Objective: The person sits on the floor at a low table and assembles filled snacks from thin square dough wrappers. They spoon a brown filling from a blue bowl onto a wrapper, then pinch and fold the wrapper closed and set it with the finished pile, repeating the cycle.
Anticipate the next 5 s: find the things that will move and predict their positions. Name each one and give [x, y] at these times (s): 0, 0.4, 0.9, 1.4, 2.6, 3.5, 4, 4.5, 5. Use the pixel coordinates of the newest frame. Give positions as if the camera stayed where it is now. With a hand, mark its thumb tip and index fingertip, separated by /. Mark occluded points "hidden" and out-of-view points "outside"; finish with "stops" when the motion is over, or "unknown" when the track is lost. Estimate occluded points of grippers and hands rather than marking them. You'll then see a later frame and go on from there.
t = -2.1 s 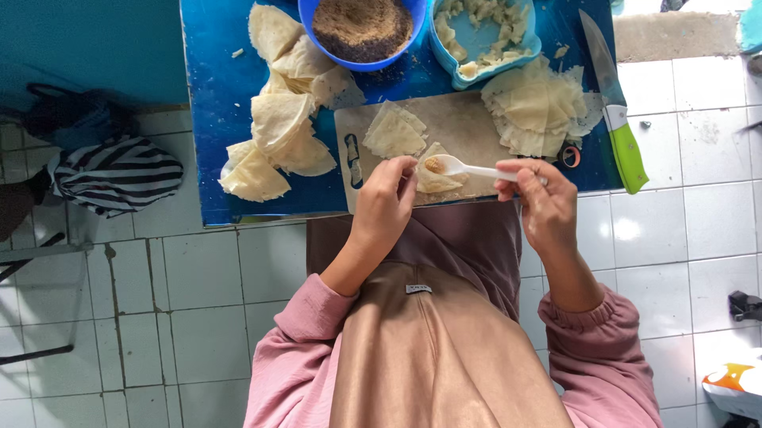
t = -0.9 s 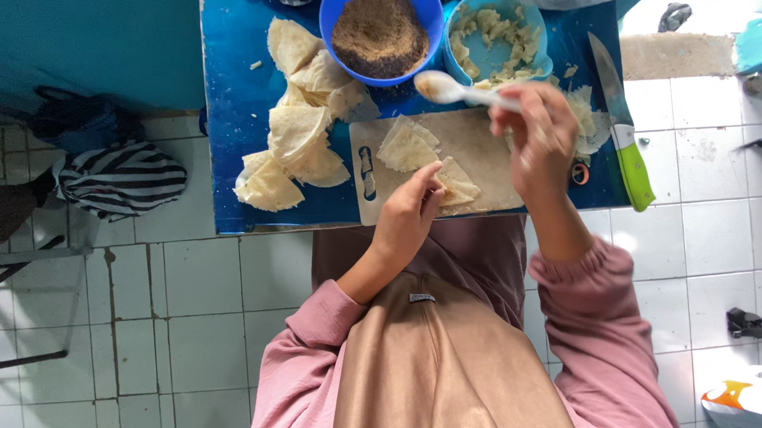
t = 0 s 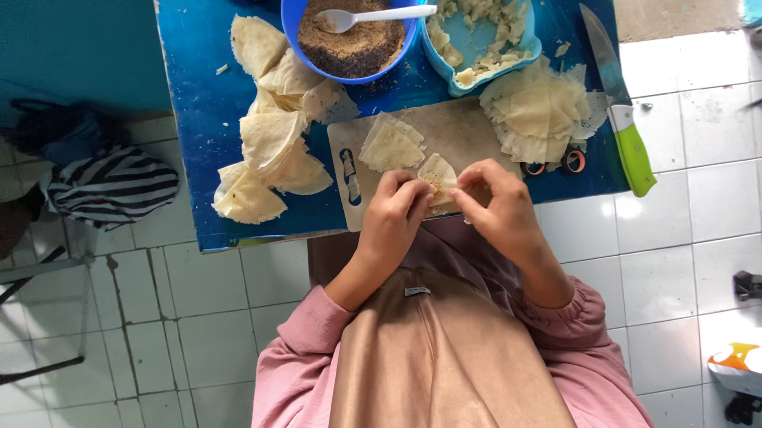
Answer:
thin dough wrapper: [437, 180] [432, 174] [434, 179] [433, 173] [433, 171] [429, 152] hidden hidden hidden
thin dough wrapper: [391, 145] [391, 145] [391, 145] [391, 145] [391, 145] [391, 145] [391, 145] [391, 145] [437, 169]
left hand: [429, 196]/[424, 187] [429, 198]/[424, 177] [430, 214]/[432, 192] [419, 193]/[422, 183] [418, 188]/[426, 171] [410, 163]/[392, 118] [384, 163]/[360, 123] [372, 150]/[367, 142] [371, 136]/[363, 134]
right hand: [458, 191]/[465, 183] [440, 187]/[443, 171] [449, 201]/[446, 191] [440, 199]/[442, 187] [441, 182]/[443, 173] [442, 162]/[439, 143] unknown

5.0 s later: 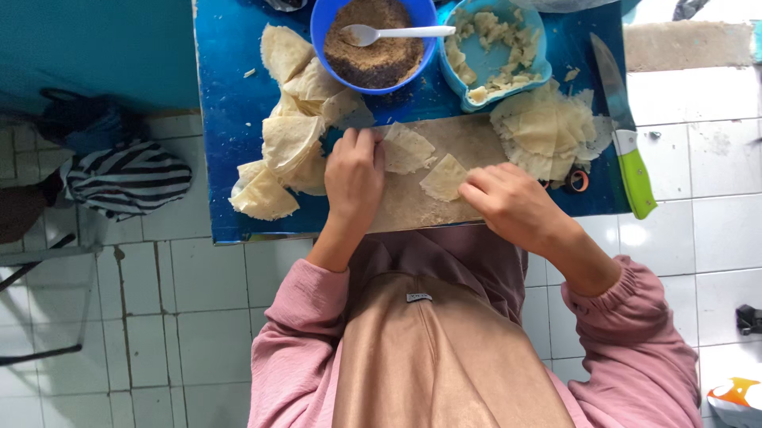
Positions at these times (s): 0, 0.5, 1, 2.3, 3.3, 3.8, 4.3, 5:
white plastic spoon: [394, 32] [392, 31] [369, 36] [476, 200] [483, 137] [391, 40] stops
left hand: [384, 144]/[376, 142] [432, 183]/[428, 178] [435, 186]/[435, 169] [421, 185]/[417, 160] [431, 184]/[428, 158] [439, 190]/[434, 174] [434, 193]/[428, 175] [433, 200]/[434, 189]
right hand: [476, 200]/[462, 186] [432, 29]/outside [381, 26]/[372, 27] [501, 215]/[489, 201] [514, 144]/[519, 140] [458, 87]/[466, 84] [464, 187]/[468, 184] [453, 198]/[454, 192]

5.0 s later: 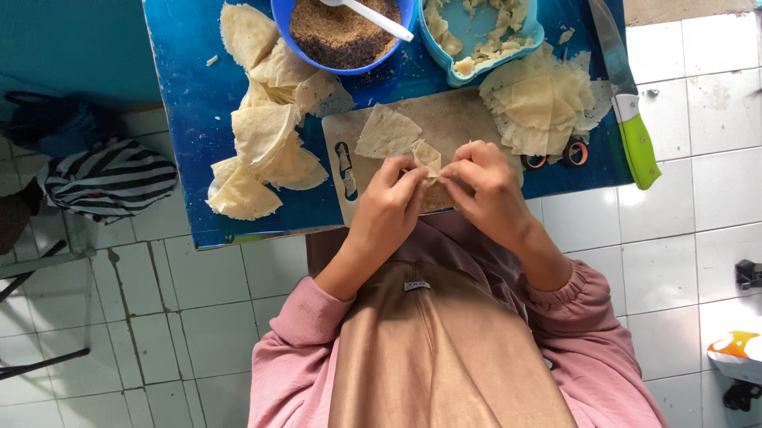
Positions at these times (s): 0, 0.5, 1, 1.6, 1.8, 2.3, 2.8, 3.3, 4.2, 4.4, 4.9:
thin dough wrapper: [427, 160] [426, 155] [424, 155] [421, 157] [429, 155] [421, 150] [428, 159] [427, 148] [438, 146] [436, 140] [436, 131]
left hand: [424, 184]/[424, 172] [421, 176]/[422, 166] [425, 174]/[418, 168] [414, 165]/[414, 152] [421, 172]/[426, 156] [417, 172]/[416, 161] [410, 175]/[421, 142] [393, 169]/[389, 132] [389, 174]/[377, 140] [388, 174]/[376, 140] [393, 172]/[384, 143]
right hand: [445, 180]/[445, 173] [435, 181]/[435, 167] [435, 178]/[436, 165] [431, 173]/[431, 165] [434, 171]/[431, 162] [434, 172]/[435, 161] [434, 168]/[433, 158] [437, 149]/[435, 140] [444, 153]/[449, 141] [447, 144]/[446, 135] [447, 140]/[447, 128]

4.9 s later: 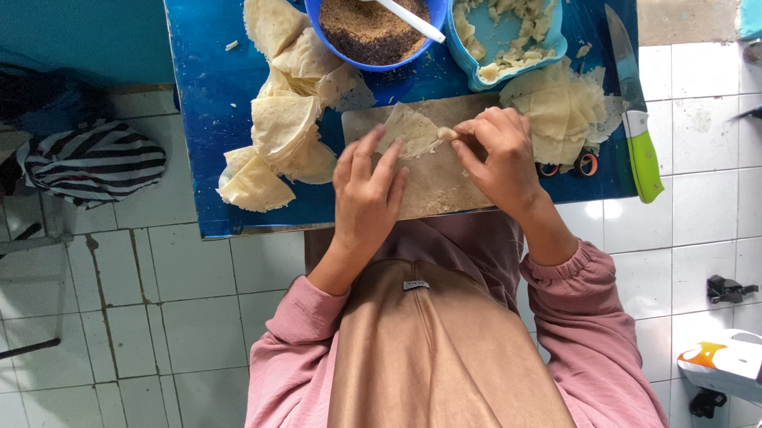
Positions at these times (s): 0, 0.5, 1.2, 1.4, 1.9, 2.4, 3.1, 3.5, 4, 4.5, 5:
thin dough wrapper: [448, 134] [428, 163] [429, 168] [432, 166] [428, 171] [425, 186] [436, 177] hidden hidden hidden hidden
thin dough wrapper: [410, 131] [410, 131] [410, 131] [410, 131] [410, 131] [410, 131] [410, 131] [410, 131] [405, 129] [422, 137] [413, 170]
left hand: [402, 172]/[397, 143] [423, 170]/[424, 157] [421, 172]/[428, 160] [422, 174]/[428, 160] [417, 178]/[424, 162] [424, 193]/[421, 179] [426, 188]/[422, 170] [386, 163]/[383, 148] [382, 146]/[375, 139] [403, 148]/[397, 134] [394, 167]/[388, 148]
right hand: [457, 143]/[458, 132] [447, 162]/[447, 144] [472, 142]/[467, 133] [473, 175]/[447, 160] [455, 190]/[449, 155] [435, 190]/[436, 179] [450, 177]/[477, 187] unknown

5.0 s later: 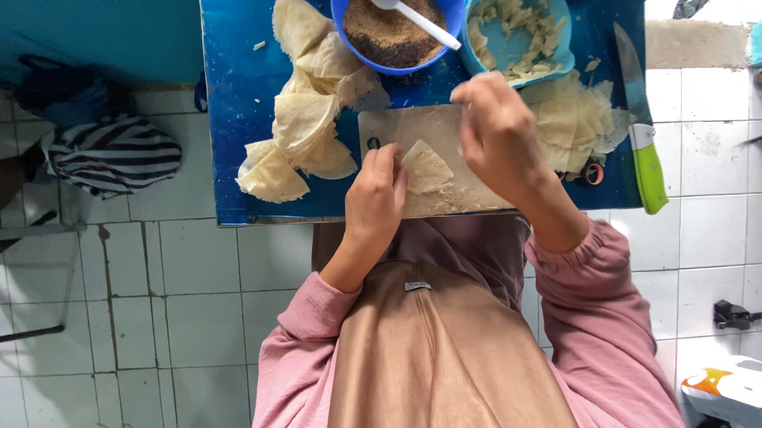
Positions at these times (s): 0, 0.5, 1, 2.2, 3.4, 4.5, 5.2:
white plastic spoon: [413, 15] [413, 15] [413, 15] [413, 15] [413, 10] [476, 38] [465, 181]
left hand: [405, 169]/[399, 150] [408, 172]/[398, 161] [403, 168]/[395, 164] [406, 170]/[397, 168] [411, 176]/[407, 170] [400, 178]/[394, 174] [402, 176]/[400, 170]
right hand: [469, 113]/[459, 96] [460, 178]/[421, 152] [505, 116]/[504, 95] [455, 172]/[435, 146] [460, 12]/[458, 8] [529, 23]/[511, 27] [492, 193]/[480, 187]

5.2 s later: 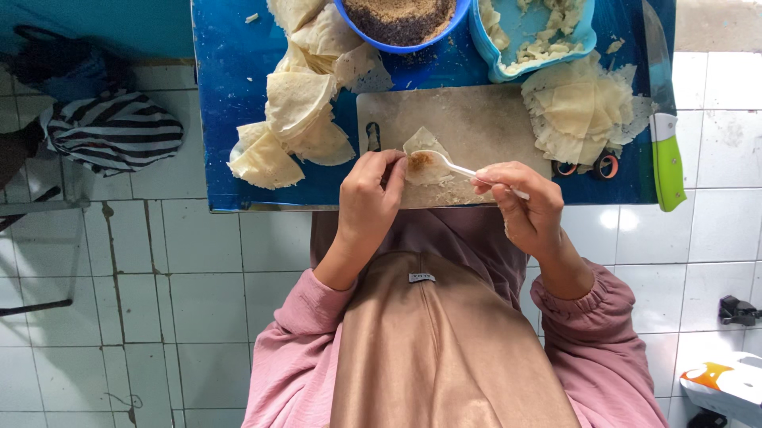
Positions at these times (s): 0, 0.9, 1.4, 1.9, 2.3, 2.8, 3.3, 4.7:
white plastic spoon: [467, 172] [453, 70] outside stops
left hand: [404, 162]/[401, 156] [416, 163]/[410, 156] [419, 168]/[411, 157] [412, 170]/[412, 155] [417, 181]/[416, 167] [415, 165]/[411, 158] [417, 165]/[412, 160] [415, 155]/[414, 140]

